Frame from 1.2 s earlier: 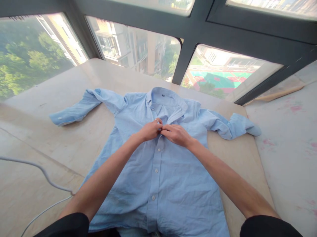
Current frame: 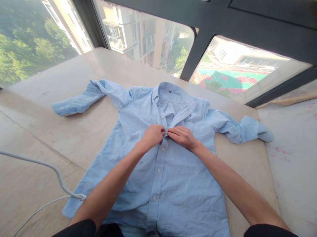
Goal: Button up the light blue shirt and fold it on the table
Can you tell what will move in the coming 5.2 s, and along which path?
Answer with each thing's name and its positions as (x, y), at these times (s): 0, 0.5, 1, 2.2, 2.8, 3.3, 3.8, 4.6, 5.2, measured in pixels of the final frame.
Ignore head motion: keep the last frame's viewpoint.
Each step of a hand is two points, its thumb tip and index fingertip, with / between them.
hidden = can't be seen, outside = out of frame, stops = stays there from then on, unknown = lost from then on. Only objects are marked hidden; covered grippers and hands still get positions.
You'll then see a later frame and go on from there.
right hand: (170, 134)/(167, 136) (170, 134)/(167, 136) (171, 135)/(166, 135) (171, 134)/(167, 134) (171, 134)/(167, 135) (171, 134)/(168, 135) (169, 134)/(167, 132) (171, 132)/(165, 131) (171, 132)/(164, 130)

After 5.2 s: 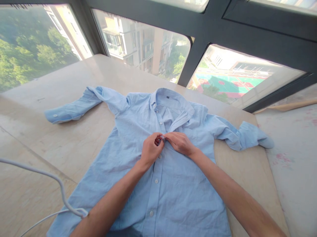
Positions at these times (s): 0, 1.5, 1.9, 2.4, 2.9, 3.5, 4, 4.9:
left hand: (162, 141)/(164, 136) (161, 140)/(162, 139) (161, 141)/(161, 141) (156, 140)/(161, 136) (162, 139)/(163, 142) (160, 139)/(161, 142) (159, 138)/(160, 138) (148, 151)/(144, 139)
right hand: (169, 139)/(162, 137) (163, 143)/(164, 142) (164, 141)/(164, 143) (164, 141)/(164, 143) (164, 141)/(164, 144) (163, 140)/(165, 144) (173, 144)/(175, 142) (217, 167)/(216, 160)

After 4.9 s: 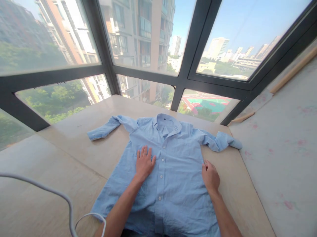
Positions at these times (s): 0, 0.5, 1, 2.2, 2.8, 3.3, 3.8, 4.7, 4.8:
light blue button-up shirt: (162, 165) (163, 167) (161, 168) (163, 169) stops
left hand: (154, 156)/(151, 148) (147, 168)/(142, 159) (111, 178)/(102, 173) (161, 139)/(156, 140) (160, 137)/(159, 134) (161, 147)/(166, 147) (161, 146)/(164, 148) stops
right hand: (205, 165)/(205, 161) (206, 167)/(207, 163) (204, 199)/(202, 201) (182, 147)/(179, 139) (173, 140)/(168, 137) (169, 146)/(166, 148) stops

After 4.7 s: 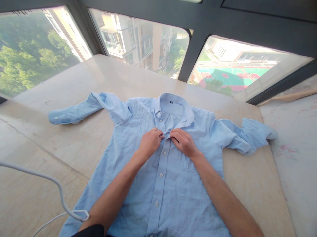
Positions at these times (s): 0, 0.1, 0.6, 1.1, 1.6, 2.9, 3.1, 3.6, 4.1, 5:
left hand: (163, 136)/(163, 137) (162, 136)/(163, 137) (162, 136)/(163, 138) (165, 135)/(167, 137) (167, 136)/(166, 137) (169, 134)/(168, 137) (169, 135)/(168, 137) (170, 135)/(169, 137) (173, 141)/(171, 135) (165, 139)/(167, 130)

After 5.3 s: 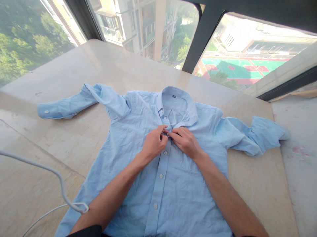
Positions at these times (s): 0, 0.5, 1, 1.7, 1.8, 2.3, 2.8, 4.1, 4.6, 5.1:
left hand: (164, 136)/(169, 127) (166, 136)/(169, 131) (171, 134)/(168, 130) (173, 135)/(167, 131) (173, 135)/(167, 131) (173, 137)/(168, 134) (169, 139)/(171, 135) (169, 135)/(165, 126) (169, 135)/(166, 127) (167, 135)/(168, 134)
right hand: (172, 135)/(167, 135) (174, 137)/(169, 138) (175, 140)/(169, 139) (174, 138)/(169, 139) (174, 138)/(169, 139) (175, 136)/(170, 137) (173, 137)/(170, 138) (172, 136)/(167, 131) (173, 136)/(165, 130) (174, 135)/(165, 129)

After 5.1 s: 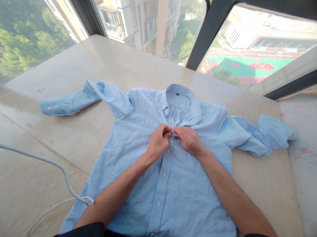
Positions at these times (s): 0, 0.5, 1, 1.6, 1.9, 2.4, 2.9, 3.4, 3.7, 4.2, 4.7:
left hand: (170, 134)/(171, 132) (174, 137)/(173, 130) (171, 136)/(173, 133) (170, 137)/(173, 135) (170, 136)/(172, 133) (173, 134)/(170, 131) (173, 134)/(171, 132) (173, 132)/(168, 130) (170, 133)/(169, 133) (166, 128)/(167, 130) (132, 130)/(127, 123)
right hand: (178, 134)/(169, 127) (177, 133)/(170, 128) (176, 134)/(171, 129) (180, 136)/(176, 133) (181, 134)/(184, 141) (174, 135)/(176, 138) (172, 134)/(173, 137) (174, 135)/(175, 138) (170, 134)/(174, 139) (174, 132)/(176, 134) (206, 137)/(210, 126)

